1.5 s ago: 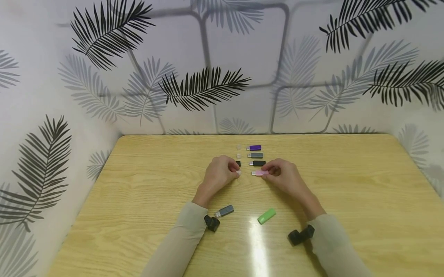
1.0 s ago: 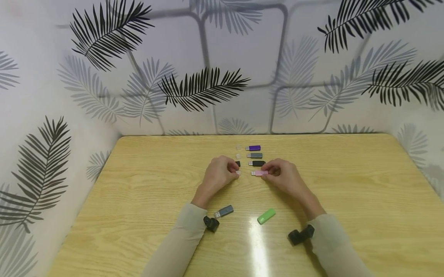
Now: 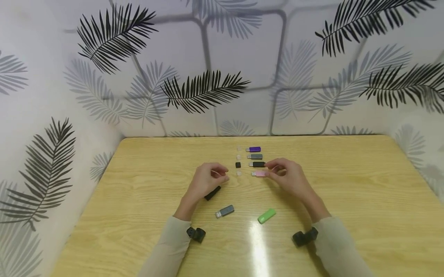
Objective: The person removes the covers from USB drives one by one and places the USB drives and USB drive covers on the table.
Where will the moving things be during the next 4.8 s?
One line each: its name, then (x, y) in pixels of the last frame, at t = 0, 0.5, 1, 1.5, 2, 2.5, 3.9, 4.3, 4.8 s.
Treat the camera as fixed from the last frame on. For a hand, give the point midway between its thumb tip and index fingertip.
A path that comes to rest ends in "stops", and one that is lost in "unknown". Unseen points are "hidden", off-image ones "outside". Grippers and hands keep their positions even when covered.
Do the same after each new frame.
black USB drive: (214, 192) (212, 193) (213, 190) (216, 190) (224, 188) (232, 186) (241, 183) (243, 183) (245, 184)
black USB cover: (207, 198) (207, 198) (209, 196) (212, 193) (214, 190) (222, 188) (232, 182) (233, 183) (235, 183)
left hand: (229, 172) (222, 179) (218, 186) (220, 187) (227, 186) (234, 184) (235, 180) (237, 180) (239, 181)
right hand: (263, 168) (266, 166) (263, 168) (253, 173) (244, 179) (240, 181) (245, 181) stops

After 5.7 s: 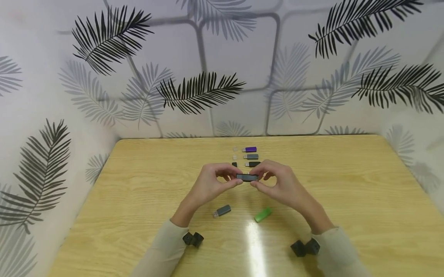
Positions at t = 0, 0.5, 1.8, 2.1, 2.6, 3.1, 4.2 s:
black USB drive: (249, 178) (249, 179) (249, 179) (249, 179) (249, 179) (250, 180) (279, 166)
black USB cover: (239, 176) (239, 178) (239, 178) (239, 179) (239, 179) (240, 179) (205, 163)
left hand: (241, 176) (241, 177) (241, 177) (241, 178) (241, 178) (241, 178) (212, 164)
right hand: (250, 177) (250, 178) (250, 178) (251, 178) (251, 179) (251, 178) (276, 167)

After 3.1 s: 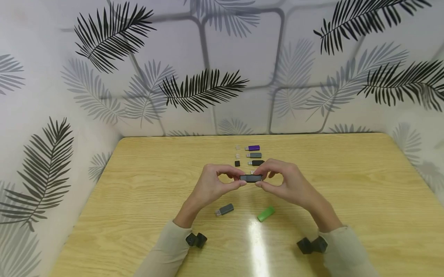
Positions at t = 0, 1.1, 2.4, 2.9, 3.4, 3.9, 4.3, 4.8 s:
black USB drive: (253, 178) (283, 165) (271, 175) (264, 179) stops
black USB cover: (243, 178) (208, 162) (225, 174) (226, 178) (228, 185) (233, 186) (238, 181) (240, 180)
left hand: (244, 177) (215, 163) (228, 173) (229, 176) (230, 183) (234, 183) (240, 179) (240, 178)
right hand: (254, 177) (280, 166) (271, 173) (265, 178) stops

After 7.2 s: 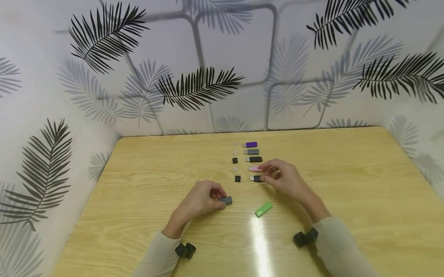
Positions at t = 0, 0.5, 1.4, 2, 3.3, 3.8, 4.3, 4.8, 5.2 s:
gray USB drive: (224, 201) (231, 190) (246, 173) (250, 171) (260, 165) (259, 168) (257, 175) (257, 180) (258, 184)
clear USB cover: hidden hidden hidden (241, 172) (232, 165) (233, 172) (235, 182) (235, 186) (237, 187)
left hand: (227, 197) (233, 186) (248, 172) (244, 171) (234, 164) (235, 170) (236, 179) (237, 183) (239, 184)
right hand: (259, 171) (254, 171) (252, 171) (255, 170) (263, 165) (261, 168) (258, 173) (258, 178) (260, 181)

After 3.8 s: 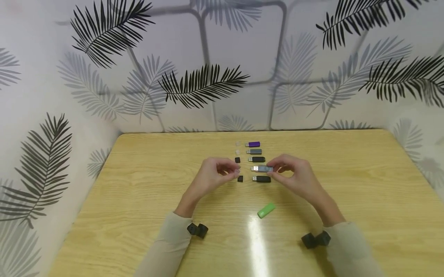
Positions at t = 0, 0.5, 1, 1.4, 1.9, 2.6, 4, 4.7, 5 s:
gray USB drive: (263, 168) (260, 175) (260, 180) (261, 184) (262, 186) stops
clear USB cover: (237, 172) (238, 182) (237, 186) (240, 187) (240, 188) (239, 188) (240, 188) hidden hidden
left hand: (239, 170) (239, 179) (240, 183) (241, 184) (241, 185) (240, 185) (240, 184) (246, 188) (251, 191)
right hand: (265, 168) (262, 174) (261, 178) (263, 182) (264, 183) (264, 185) (267, 184) (267, 198) (266, 201)

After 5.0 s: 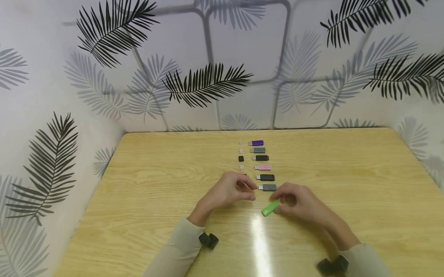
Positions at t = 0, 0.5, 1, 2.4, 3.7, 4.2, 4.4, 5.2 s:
green USB drive: (271, 207) (272, 208) (275, 202) (270, 195) (273, 195) stops
green USB cover: (265, 212) (265, 210) (267, 202) (259, 195) (238, 195) stops
left hand: (254, 190) (259, 194) (265, 197) (259, 192) (240, 191) stops

